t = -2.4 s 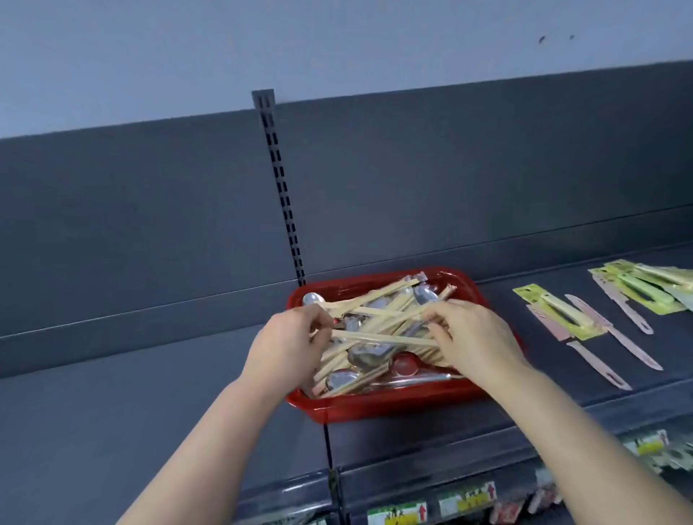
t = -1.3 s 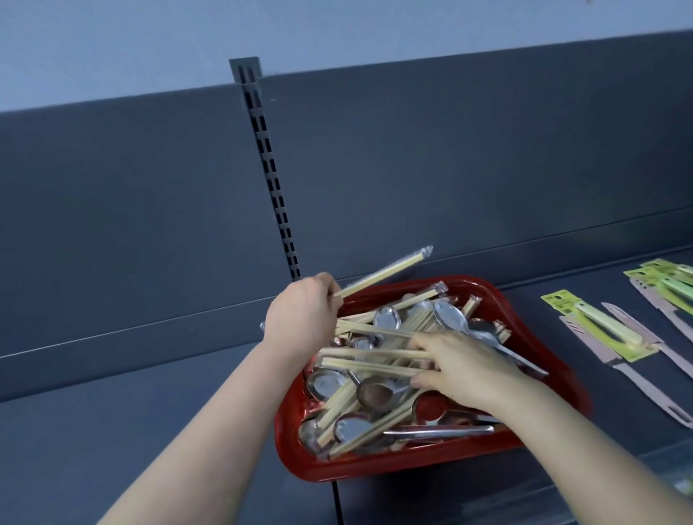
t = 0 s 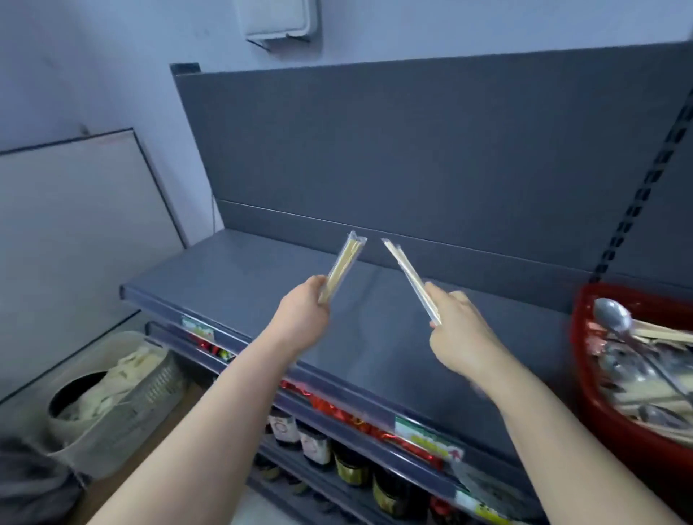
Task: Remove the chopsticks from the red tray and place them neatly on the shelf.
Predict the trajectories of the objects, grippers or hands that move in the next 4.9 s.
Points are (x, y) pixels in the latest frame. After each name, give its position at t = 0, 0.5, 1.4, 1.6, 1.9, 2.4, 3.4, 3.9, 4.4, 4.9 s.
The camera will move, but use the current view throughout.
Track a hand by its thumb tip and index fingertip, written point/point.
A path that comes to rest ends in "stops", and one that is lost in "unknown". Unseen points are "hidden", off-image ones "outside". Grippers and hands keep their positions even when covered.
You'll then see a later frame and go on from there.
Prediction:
wrapped wooden chopsticks: (328, 288) (178, 299) (209, 279) (207, 271) (200, 272) stops
wrapped wooden chopsticks: (431, 307) (244, 297) (220, 267) stops
metal spoon: hidden hidden hidden hidden hidden (587, 342) (640, 333) (610, 310) (582, 290) (404, 308)
metal spoon: hidden hidden hidden hidden hidden outside outside outside outside (459, 332)
left hand: (320, 302)/(328, 279) (152, 311)/(165, 284) (195, 266)/(207, 262) (204, 261)/(218, 258) (268, 293)/(278, 294) (501, 383)/(517, 389) (685, 349)/(692, 351) (652, 332)/(619, 320) (587, 295)/(581, 286) (403, 314)/(402, 309)
right hand: (446, 325)/(424, 288) (245, 303)/(236, 285) (228, 267)/(221, 261) (250, 276)/(249, 271) (302, 305)/(310, 299) (635, 461)/(630, 419) outside outside outside (463, 326)/(465, 316)

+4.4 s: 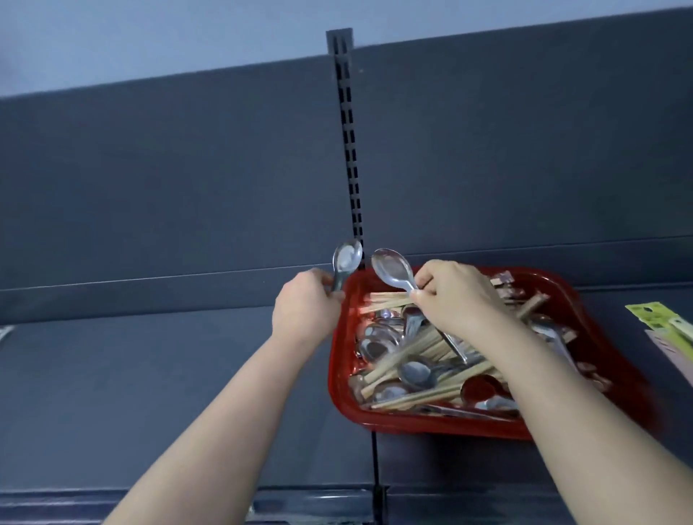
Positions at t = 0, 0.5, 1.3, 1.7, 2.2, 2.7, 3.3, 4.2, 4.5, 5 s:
metal spoon: (337, 286) (195, 358) stops
metal spoon: (420, 300) (257, 361) (244, 358) stops
metal spoon: hidden hidden hidden hidden (460, 384) (402, 308) (223, 370) (224, 362) stops
metal spoon: hidden hidden hidden hidden (534, 343) (475, 312) (271, 360) (264, 355) stops
metal spoon: hidden hidden hidden hidden hidden hidden hidden (529, 357) (535, 346) (545, 328)
left hand: (337, 291)/(335, 283) (193, 366)/(191, 361) (298, 321)/(306, 314) (397, 332)/(402, 328) (489, 384)/(456, 384) (369, 290)/(372, 289) (201, 346)/(204, 341) (333, 305)/(339, 300) (422, 320)/(429, 315) (438, 304)/(421, 310)
right hand: (413, 287)/(414, 284) (257, 355)/(260, 342) (353, 314)/(346, 301) (447, 359)/(437, 339) (532, 335)/(531, 332) (478, 313)/(471, 303) (267, 354)/(270, 351) (384, 322)/(380, 312) (557, 340)/(534, 324) (548, 324)/(531, 317)

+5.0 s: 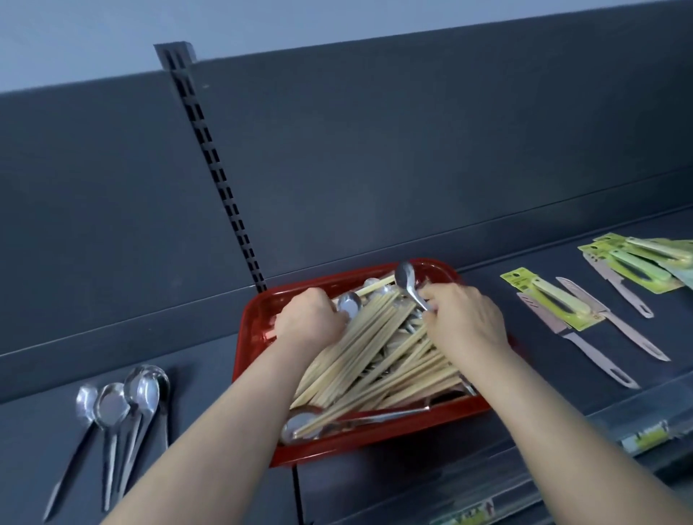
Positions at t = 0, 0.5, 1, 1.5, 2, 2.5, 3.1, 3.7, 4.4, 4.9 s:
metal spoon: (339, 318) (313, 302) (107, 367) (43, 453) (52, 458) (61, 465) stops
metal spoon: (431, 315) (396, 318) (201, 335) (97, 441) hidden hidden hidden hidden hidden hidden
wrapped wooden chopsticks: hidden (340, 304) (340, 304) (340, 304) (340, 304) (320, 320) (290, 299) (322, 296) (267, 303) outside
wrapped wooden chopsticks: hidden hidden hidden hidden hidden hidden (342, 331) (426, 302) (335, 321) outside
left hand: (344, 310)/(330, 320) (310, 277)/(308, 288) (118, 342)/(113, 356) (85, 420)/(77, 417) (161, 368)/(166, 360) (307, 331)/(301, 322) (282, 297)/(280, 304) (317, 294)/(317, 303) (269, 300)/(267, 311) outside
right hand: (439, 308)/(424, 305) (398, 315)/(386, 306) (242, 328)/(227, 317) (154, 421)/(158, 417) (206, 367)/(204, 366) (377, 336)/(366, 336) (358, 309)/(343, 311) (444, 294)/(434, 283) (344, 309)/(329, 295) outside

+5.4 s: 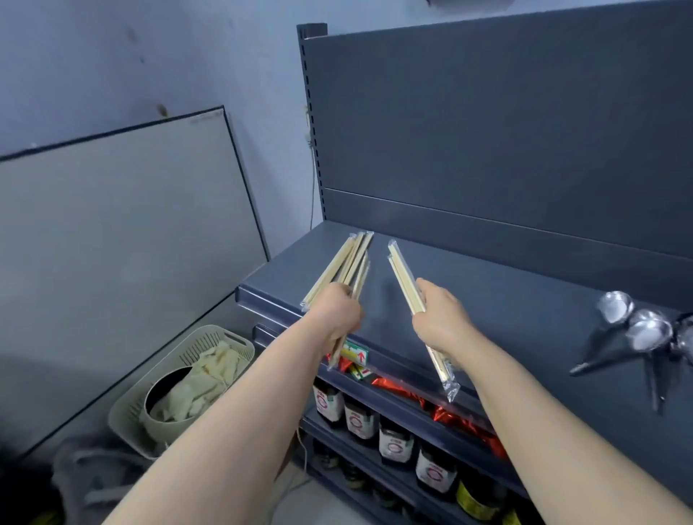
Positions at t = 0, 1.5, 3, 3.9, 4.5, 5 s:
wrapped wooden chopsticks: (420, 316) (381, 274) hidden hidden hidden hidden
left hand: (352, 317)/(359, 309) outside outside outside outside outside
right hand: (426, 312)/(414, 289) outside outside outside outside outside

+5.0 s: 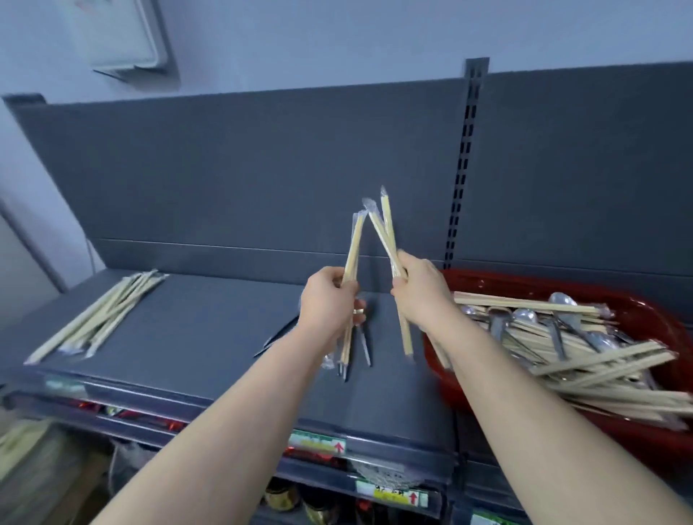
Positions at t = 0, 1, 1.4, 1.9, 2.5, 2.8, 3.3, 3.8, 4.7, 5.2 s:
wrapped wooden chopsticks: (349, 287) (74, 319) (82, 308) (71, 311) hidden hidden hidden hidden hidden hidden
wrapped wooden chopsticks: (400, 276) (129, 326) (113, 314) (93, 311) hidden hidden hidden hidden hidden hidden
wrapped wooden chopsticks: hidden hidden hidden hidden (574, 365) (574, 365) (564, 369) (579, 368) (469, 211) (359, 268)
wrapped wooden chopsticks: hidden hidden hidden hidden hidden hidden hidden hidden (586, 334) (431, 284)
left hand: (346, 286)/(355, 282) (89, 316)/(87, 310) (91, 311)/(96, 298) (138, 319)/(147, 318) (315, 345)/(326, 348) (451, 352)/(467, 357) (543, 355)/(540, 355) (597, 373)/(570, 362) (481, 224)/(489, 231) (369, 269)/(374, 265)
right hand: (402, 279)/(391, 273) (131, 319)/(130, 318) (133, 305)/(137, 298) (183, 332)/(190, 319) (385, 372)/(390, 348) (558, 415)/(540, 380) (655, 398)/(629, 376) (672, 389)/(646, 371) (639, 339)/(611, 331) (437, 297)/(438, 292)

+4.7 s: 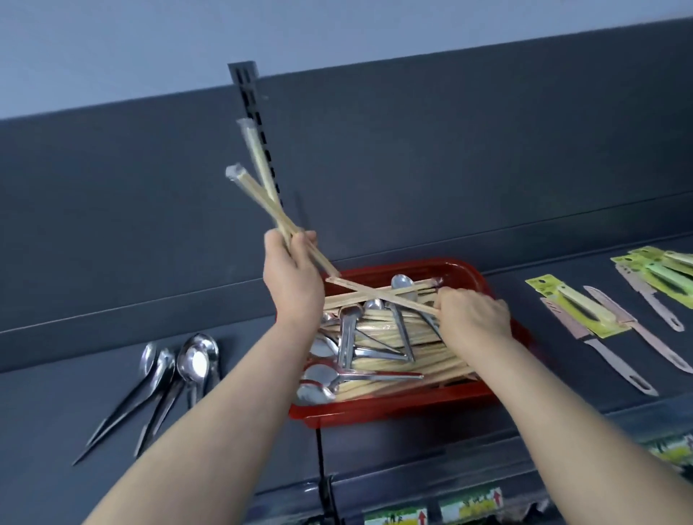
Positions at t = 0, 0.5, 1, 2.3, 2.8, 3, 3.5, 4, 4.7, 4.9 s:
wrapped wooden chopsticks: (284, 222) (181, 314) outside outside outside hidden hidden hidden hidden hidden
wrapped wooden chopsticks: (422, 307) (269, 307) outside outside outside outside hidden hidden hidden hidden
metal spoon: (348, 333) (348, 333) (348, 333) (348, 333) (348, 333) (348, 333) (348, 333) (352, 337) (357, 318) (358, 310)
metal spoon: hidden hidden hidden hidden hidden hidden hidden (436, 328) (419, 317) (416, 316)
left hand: (294, 235)/(303, 240) (190, 313)/(191, 308) outside outside (23, 446)/(45, 444) (158, 433)/(176, 425) (293, 355)/(307, 347) (357, 328)/(338, 309) (363, 325)/(348, 317) (364, 320)/(352, 311)
right hand: (455, 302)/(438, 299) (274, 321)/(275, 314) outside outside (83, 442)/(94, 432) (234, 427)/(230, 396) (399, 384)/(383, 369) (431, 331)/(419, 330) (418, 321)/(422, 328) (418, 318)/(425, 330)

